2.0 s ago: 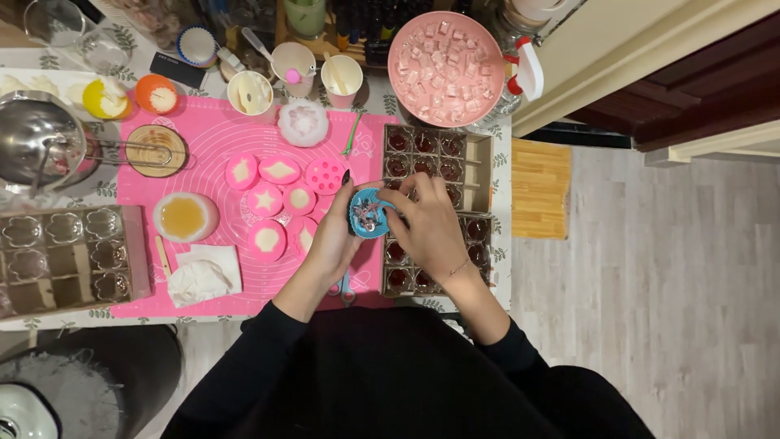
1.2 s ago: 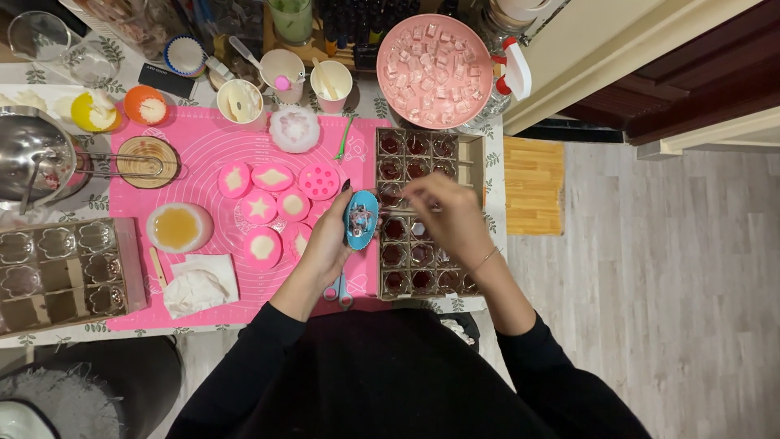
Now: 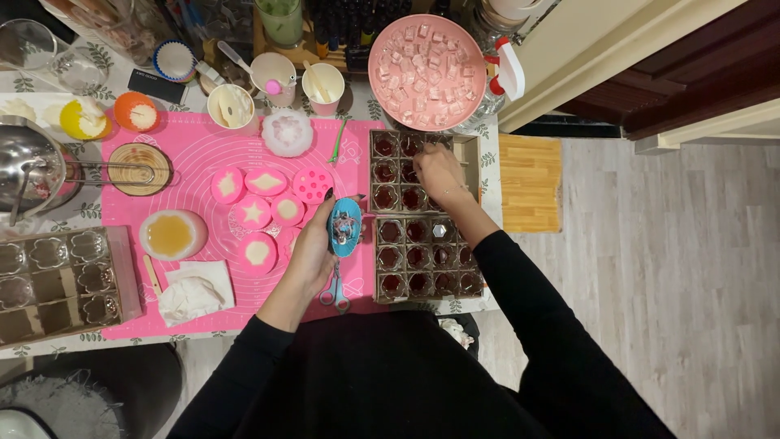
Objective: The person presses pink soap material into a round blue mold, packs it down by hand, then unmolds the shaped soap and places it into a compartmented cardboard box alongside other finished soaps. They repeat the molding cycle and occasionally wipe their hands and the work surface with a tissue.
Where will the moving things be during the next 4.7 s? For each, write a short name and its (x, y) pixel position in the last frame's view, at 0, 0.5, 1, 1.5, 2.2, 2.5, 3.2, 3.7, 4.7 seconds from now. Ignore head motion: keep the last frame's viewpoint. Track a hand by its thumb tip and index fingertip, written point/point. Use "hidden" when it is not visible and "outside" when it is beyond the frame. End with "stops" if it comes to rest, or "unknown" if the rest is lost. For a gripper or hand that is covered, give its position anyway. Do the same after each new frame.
blue silicone cup of wicks: (345, 227) (344, 227) (353, 225) (363, 227) (362, 226) (363, 225) (364, 223) (369, 221) (349, 220)
small candle wick with metal tab: hidden hidden hidden hidden hidden hidden hidden (382, 214) (457, 178)
left hand: (330, 200)/(359, 202) (328, 199)/(356, 201) (331, 199)/(364, 196) (338, 203)/(367, 195) (340, 204)/(370, 196) (341, 203)/(372, 196) (357, 209)/(372, 193) (363, 213)/(371, 194) (338, 205)/(356, 199)
right hand: (422, 170)/(420, 170) (426, 174)/(424, 171) (440, 211)/(437, 199) (378, 232)/(380, 219) (383, 227)/(384, 217) (389, 219)/(389, 211) (381, 231)/(378, 216) (394, 217)/(392, 213) (472, 172)/(464, 170)

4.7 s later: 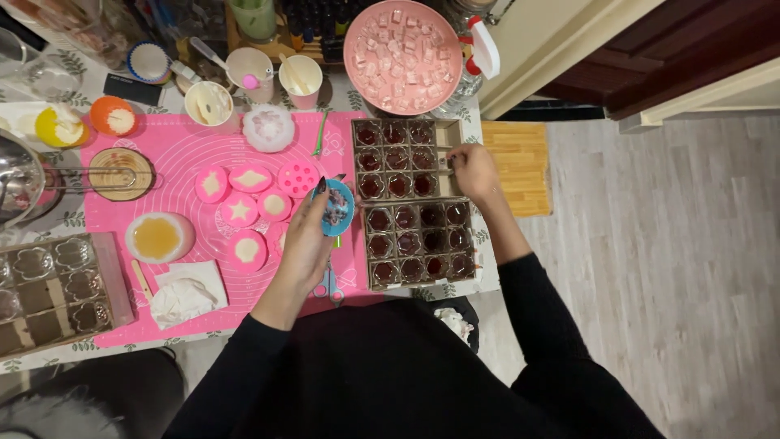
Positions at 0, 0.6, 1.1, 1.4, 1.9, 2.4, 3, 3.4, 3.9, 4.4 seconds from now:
small candle wick with metal tab: (444, 162) (419, 145) (422, 145) hidden hidden hidden hidden hidden hidden hidden
left hand: (324, 192)/(342, 187) (319, 193)/(336, 187) (323, 192)/(337, 186) (321, 192)/(336, 188) (319, 188)/(352, 184) (321, 194)/(348, 185) (324, 194)/(349, 190) (342, 206)/(349, 189) stops
right hand: (458, 155)/(450, 155) (435, 155)/(427, 144) (434, 158)/(429, 152) (449, 158)/(442, 149) (388, 200)/(385, 182) (347, 222)/(348, 207) (359, 209)/(356, 196) (361, 211)/(358, 197) (359, 224)/(359, 215) (361, 223)/(361, 218)

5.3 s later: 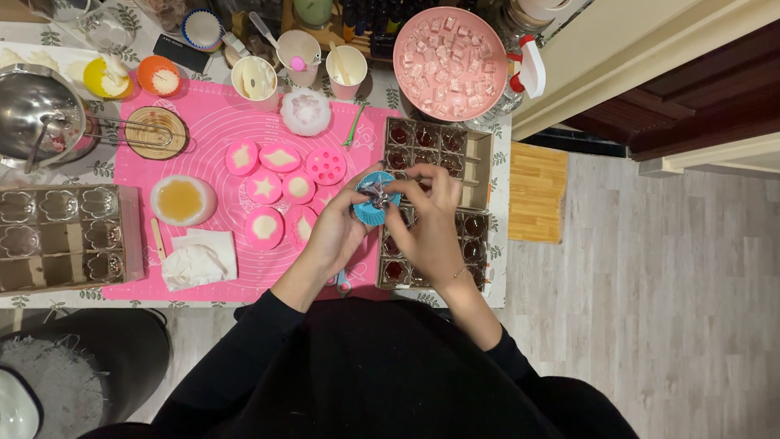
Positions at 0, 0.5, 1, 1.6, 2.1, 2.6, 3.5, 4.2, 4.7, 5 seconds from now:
left hand: (362, 196)/(379, 167) (359, 187)/(371, 162) (369, 191)/(377, 166) (363, 187)/(374, 165) (361, 191)/(365, 159) (355, 182)/(365, 160) (358, 182)/(368, 157) (370, 199)/(378, 172) (358, 188)/(376, 168) (356, 178)/(379, 171)
right hand: (392, 209)/(391, 189) (395, 204)/(394, 192) (389, 209)/(384, 196) (394, 199)/(386, 187) (379, 208)/(383, 195) (382, 206)/(385, 196) (395, 181)/(395, 178) (386, 188)/(387, 178) (389, 191)/(386, 179) (376, 194)/(380, 181)

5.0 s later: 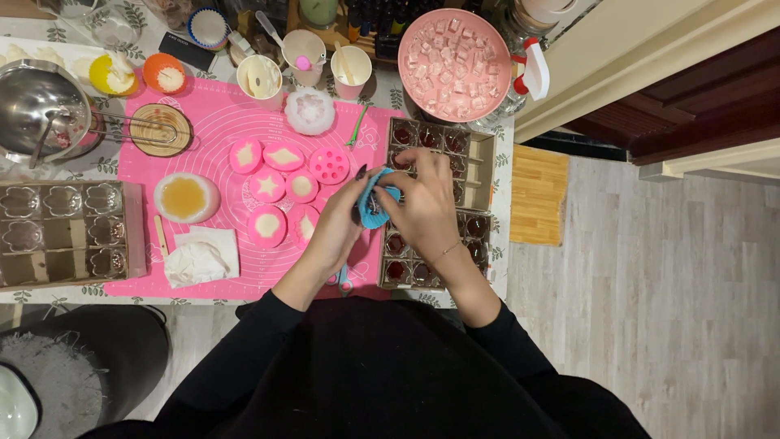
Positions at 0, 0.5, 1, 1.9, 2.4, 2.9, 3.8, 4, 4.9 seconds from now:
blue silicone cup of wicks: (377, 199) (374, 195) (372, 195) (367, 200) (361, 198) (367, 198) (368, 200) (372, 198) (362, 200)
left hand: (359, 178)/(383, 171) (362, 181)/(379, 174) (369, 184)/(377, 171) (349, 184)/(368, 191) (358, 189)/(368, 178) (358, 191)/(375, 176) (355, 189)/(370, 178) (356, 189)/(369, 176) (346, 186)/(363, 191)
right hand: (380, 193)/(384, 181) (383, 194)/(383, 184) (387, 190)/(387, 181) (382, 191)/(377, 186) (379, 190)/(377, 187) (385, 189)/(381, 186) (382, 211)/(376, 198) (379, 224)/(382, 210) (418, 171)/(414, 161)

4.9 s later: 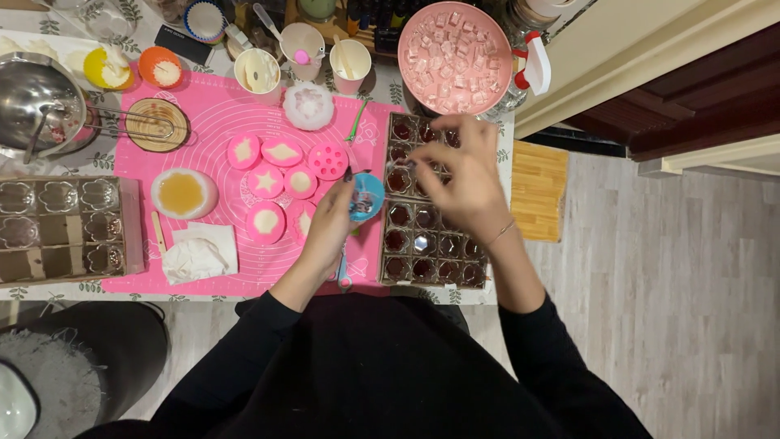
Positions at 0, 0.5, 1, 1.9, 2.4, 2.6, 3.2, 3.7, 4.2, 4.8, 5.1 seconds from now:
small candle wick with metal tab: (405, 169) (428, 163) (435, 189) (400, 185) (399, 185) (399, 185) (404, 183) hidden hidden hidden hidden
small candle wick with metal tab: hidden hidden hidden hidden hidden hidden hidden hidden hidden (414, 185) (434, 188)
left hand: (348, 183)/(365, 188) (333, 179)/(352, 179) (346, 178)/(363, 178) (336, 178)/(352, 178) (336, 178)/(354, 179) (335, 178)/(355, 178) (335, 178)/(355, 177) (352, 179)/(375, 170) (352, 184)/(377, 178) stops
right hand: (421, 168)/(417, 159) (439, 159)/(440, 155) (446, 191)/(446, 187) (407, 186)/(407, 183) (406, 188)/(406, 185) (406, 189)/(405, 183) (422, 191)/(419, 184) (406, 201)/(406, 185) (390, 205)/(387, 190) (434, 193)/(431, 182) (444, 188)/(443, 181)

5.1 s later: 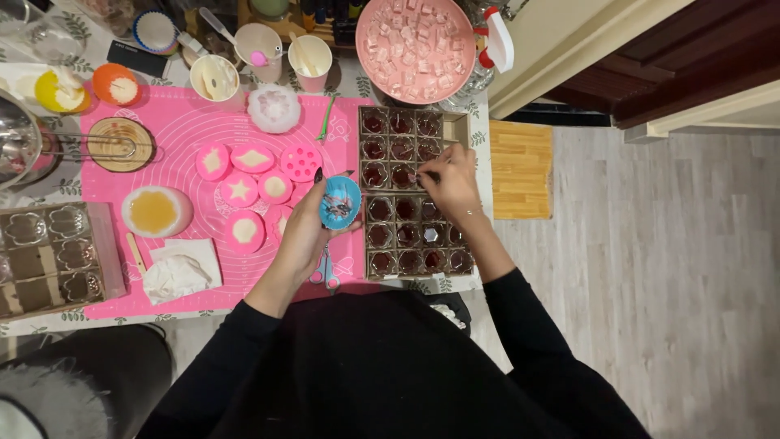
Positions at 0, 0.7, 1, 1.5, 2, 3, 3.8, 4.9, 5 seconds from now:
blue silicone cup of wicks: (340, 202) (337, 200) (338, 200) (355, 206) (365, 223) (377, 225) (379, 245) stops
small candle wick with metal tab: hidden hidden hidden hidden hidden hidden (405, 219) (430, 187) (438, 181)
left hand: (320, 181)/(348, 176) (317, 180)/(346, 179) (317, 180)/(345, 182) (331, 185)/(360, 177) (345, 203)/(368, 196) (360, 206)/(379, 206) (380, 216)/(394, 208) (383, 209)/(400, 212) (377, 209)/(392, 211)
right hand: (423, 177)/(422, 169) (411, 180)/(410, 174) (412, 175)/(410, 168) (432, 191)/(431, 172) (379, 218)/(364, 208) (410, 229)/(414, 223) (422, 222)/(427, 215) (446, 189)/(450, 188) (451, 181)/(453, 181)

